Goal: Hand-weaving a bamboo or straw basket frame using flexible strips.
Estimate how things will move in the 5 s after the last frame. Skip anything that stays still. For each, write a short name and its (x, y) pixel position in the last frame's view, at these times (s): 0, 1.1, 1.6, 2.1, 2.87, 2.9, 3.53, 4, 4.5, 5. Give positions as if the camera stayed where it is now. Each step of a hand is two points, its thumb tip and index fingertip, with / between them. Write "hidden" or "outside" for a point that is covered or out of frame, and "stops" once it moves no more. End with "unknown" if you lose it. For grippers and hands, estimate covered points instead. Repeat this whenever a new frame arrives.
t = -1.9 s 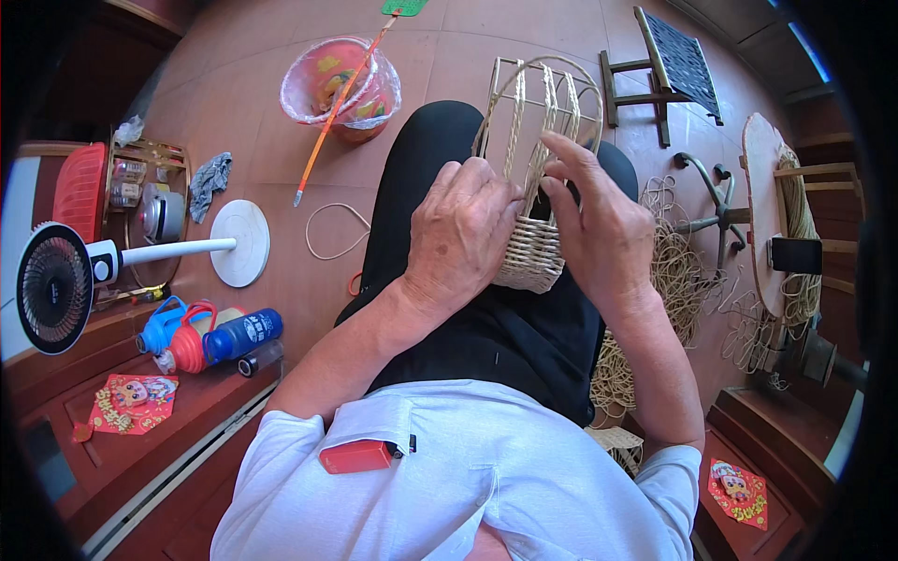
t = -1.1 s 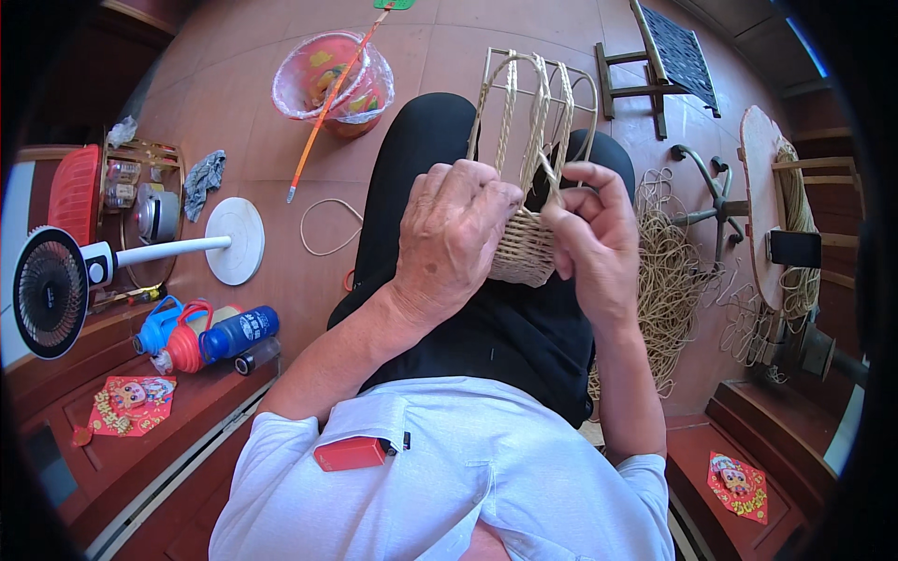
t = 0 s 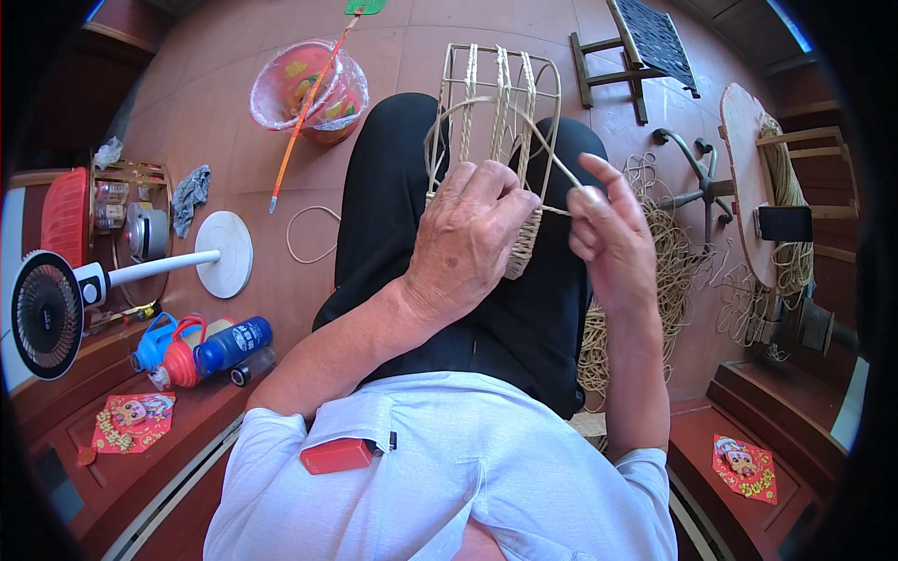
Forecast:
short straw cord: (540, 135) (554, 136) (546, 133) (531, 135) (539, 138) (539, 138) (354, 171) (420, 122) (435, 125) (499, 110)
left hand: (524, 215)/(532, 199) (528, 166)/(530, 143) (503, 182)/(517, 132) (473, 146)/(474, 129) (471, 156)/(482, 131) (470, 161)/(482, 132) (270, 159)/(269, 154) (418, 181)/(426, 183) (433, 180)/(448, 188) (441, 193)/(443, 179)
right hand: (586, 191)/(583, 159) (533, 225)/(532, 196) (536, 221)/(529, 193) (482, 226)/(478, 189) (477, 226)/(476, 194) (477, 226)/(476, 194) (428, 192)/(448, 202) (433, 193)/(452, 200) (464, 190)/(454, 168) (518, 210)/(519, 208)

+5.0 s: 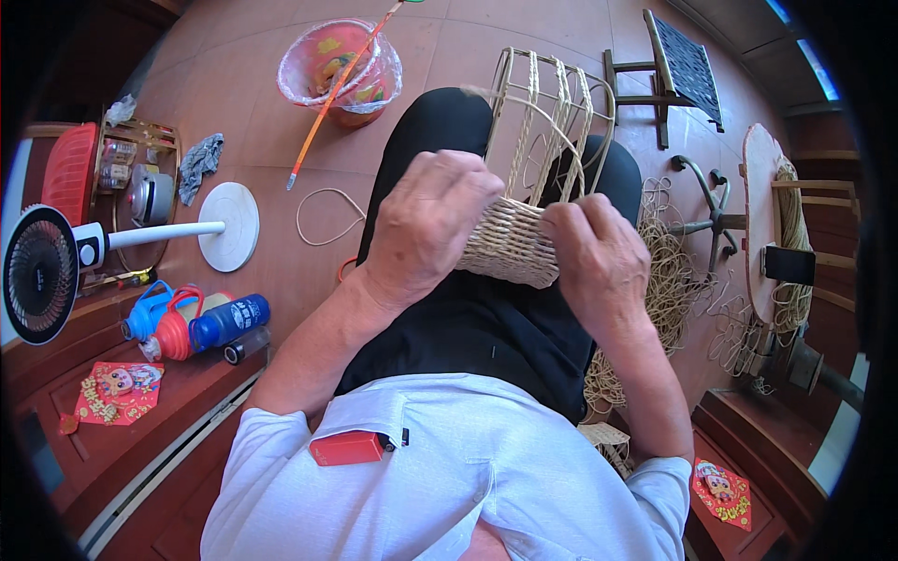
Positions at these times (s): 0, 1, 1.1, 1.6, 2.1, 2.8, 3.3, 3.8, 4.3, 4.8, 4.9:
short straw cord: (550, 121) (554, 128) (531, 97) (601, 153) (595, 146) (579, 199) (606, 165) (598, 183) (611, 158) (553, 182) (503, 171)
left hand: (484, 194)/(489, 181) (516, 198)/(518, 188) (515, 200)/(519, 188) (542, 229)/(567, 207) (547, 228)/(564, 209) (562, 205)/(563, 195) (565, 213)/(564, 203) (574, 206)/(569, 197) (578, 171)/(575, 158) (544, 186)/(566, 151) (521, 189)/(534, 154)
right hand: (554, 222)/(556, 220) (551, 178)/(564, 100) (553, 194)/(574, 124) (604, 192)/(610, 181) (596, 194)/(604, 163) (605, 204)/(603, 166) (601, 189)/(595, 157) (652, 223)/(656, 189) (572, 227)/(571, 199) stops

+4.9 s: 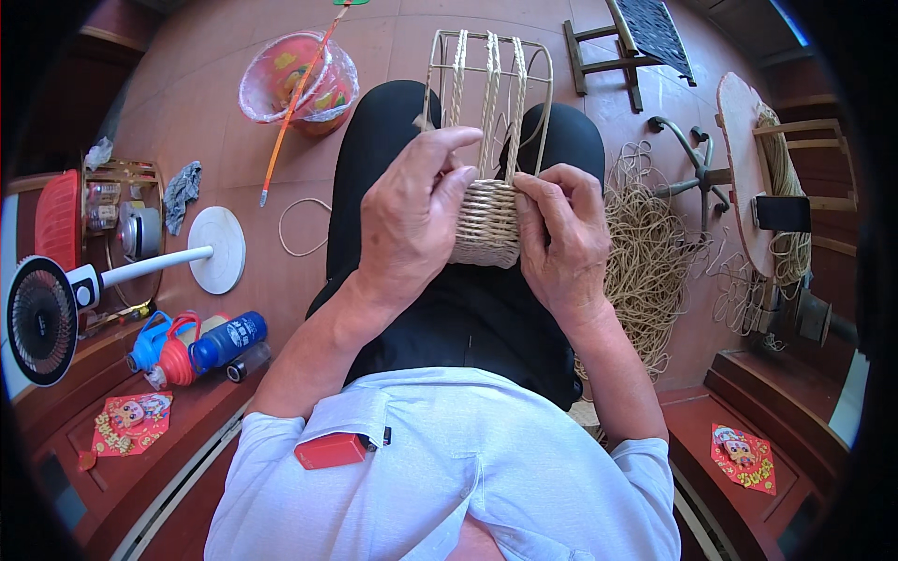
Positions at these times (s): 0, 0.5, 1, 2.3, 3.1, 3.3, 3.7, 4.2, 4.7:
short straw cord: (446, 154) (460, 153) (442, 161) (423, 158) (399, 167) (402, 166) (440, 165) stops
left hand: (469, 170)/(475, 131) (466, 133)/(487, 107) (428, 147)/(448, 80) (414, 166)/(418, 136) (376, 145)/(373, 141) (398, 179)/(405, 171) (418, 170)/(429, 169) (421, 170)/(439, 170) (423, 173)/(425, 159)
right hand: (528, 200)/(524, 173) (487, 206)/(471, 164) (474, 198)/(465, 170) (466, 198)/(459, 171) (426, 176)/(440, 182) (427, 175)/(441, 182) (473, 177)/(465, 157) (483, 179)/(471, 157) (495, 163)/(482, 138)

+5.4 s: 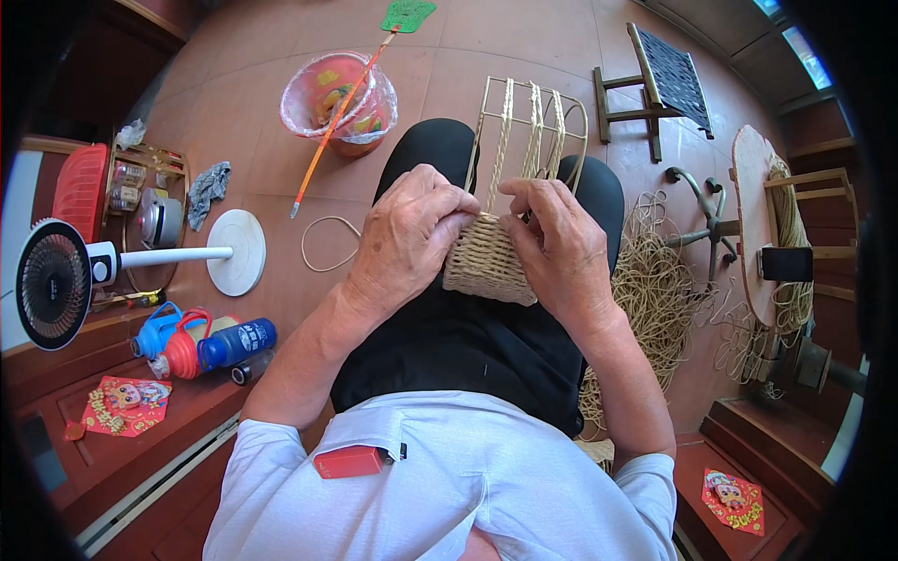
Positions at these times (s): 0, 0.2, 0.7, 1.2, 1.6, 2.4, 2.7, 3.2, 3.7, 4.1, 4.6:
left hand: (463, 218)/(470, 204) (462, 218)/(469, 205) (449, 204)/(455, 185) (462, 207)/(459, 183) (465, 215)/(468, 200) (464, 214)/(467, 206) (465, 209)/(459, 188) (474, 210)/(466, 181) (477, 205)/(471, 176) (473, 207)/(479, 177) (482, 213)/(488, 186)
right hand: (511, 219)/(509, 193) (509, 215)/(504, 191) (505, 212)/(502, 197) (507, 214)/(503, 199) (508, 212)/(505, 199) (509, 211)/(513, 202) (508, 212)/(512, 203) (505, 216)/(511, 209) (502, 238)/(496, 223) (493, 233)/(496, 221) (498, 230)/(502, 225)

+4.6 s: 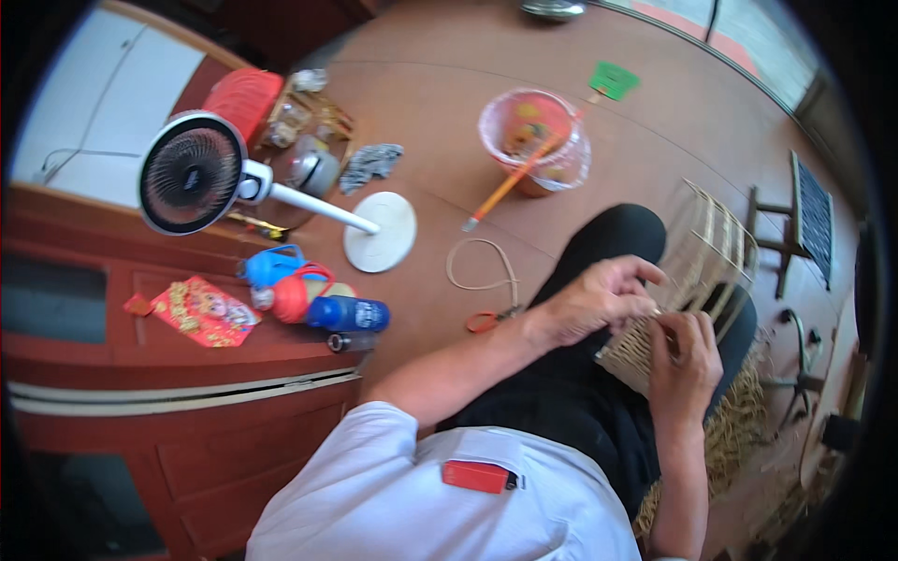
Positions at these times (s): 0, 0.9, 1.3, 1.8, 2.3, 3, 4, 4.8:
partly woven wire-frame basket: (683, 288) (681, 291) (680, 287) (684, 296) (648, 271) (609, 256) (686, 295) (686, 295)
long straw cord: hidden hidden hidden hidden hidden (650, 388) (797, 412) (700, 372)
left hand: (653, 306)/(660, 282) (654, 318)/(653, 309) (650, 326)/(649, 317) (636, 332)/(642, 322) (596, 289)/(598, 285) (550, 220)/(549, 228) (646, 280)/(650, 260) (536, 152)/(527, 186)
right hand: (659, 326)/(665, 324) (670, 344)/(668, 322) (691, 352)/(690, 340) (735, 368)/(735, 358) (669, 408)/(670, 404) (644, 397)/(653, 387) (785, 436)/(794, 417) (762, 483)/(766, 476)

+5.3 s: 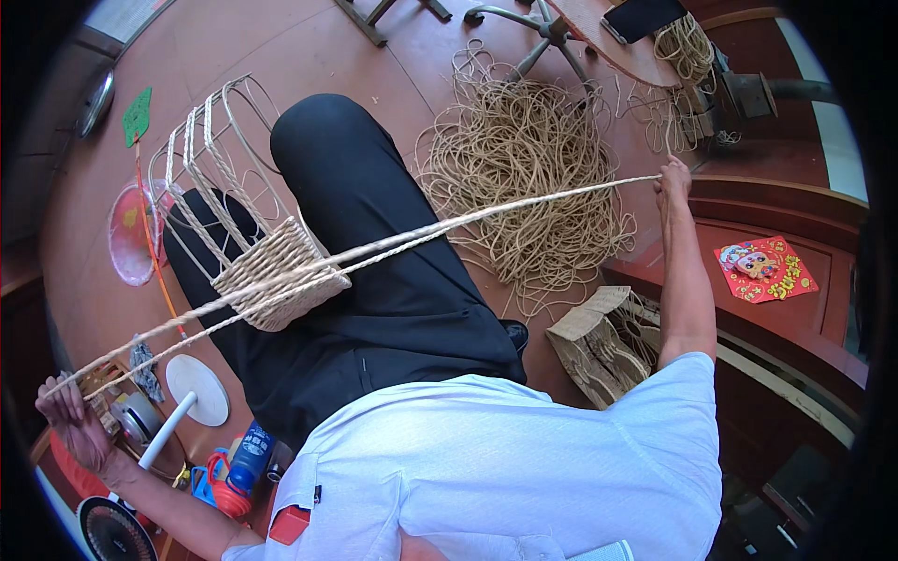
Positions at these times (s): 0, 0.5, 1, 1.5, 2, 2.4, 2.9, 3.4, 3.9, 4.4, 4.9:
partly woven wire-frame basket: (247, 213) (247, 213) (247, 213) (247, 213) (247, 213) (247, 213) (247, 213) (247, 213) (247, 206) (258, 202) (265, 203)
long straw cord: (372, 248) (307, 288) (290, 318) (406, 234) (616, 273) (340, 276) (363, 285) (357, 171) (319, 194) (268, 217) (256, 195)
left hand: (41, 400)/(56, 413) (39, 395)/(39, 378) (54, 416)/(59, 414) (61, 349)/(65, 337) (518, 353)/(530, 327) (346, 280)/(370, 231) (387, 289)/(408, 303) (320, 314)/(337, 283) (277, 226)/(263, 166) (253, 224)/(239, 177) (223, 194)/(203, 147)
right hand: (668, 160)/(668, 151) (533, 209)/(516, 181) (566, 154)/(556, 166) (716, 153)/(711, 149) (701, 97)/(693, 75) (424, 275)/(401, 269) (365, 301)/(340, 279) (370, 174)/(360, 164) (326, 193)/(320, 191) (300, 203)/(284, 186) (275, 209)/(275, 204)

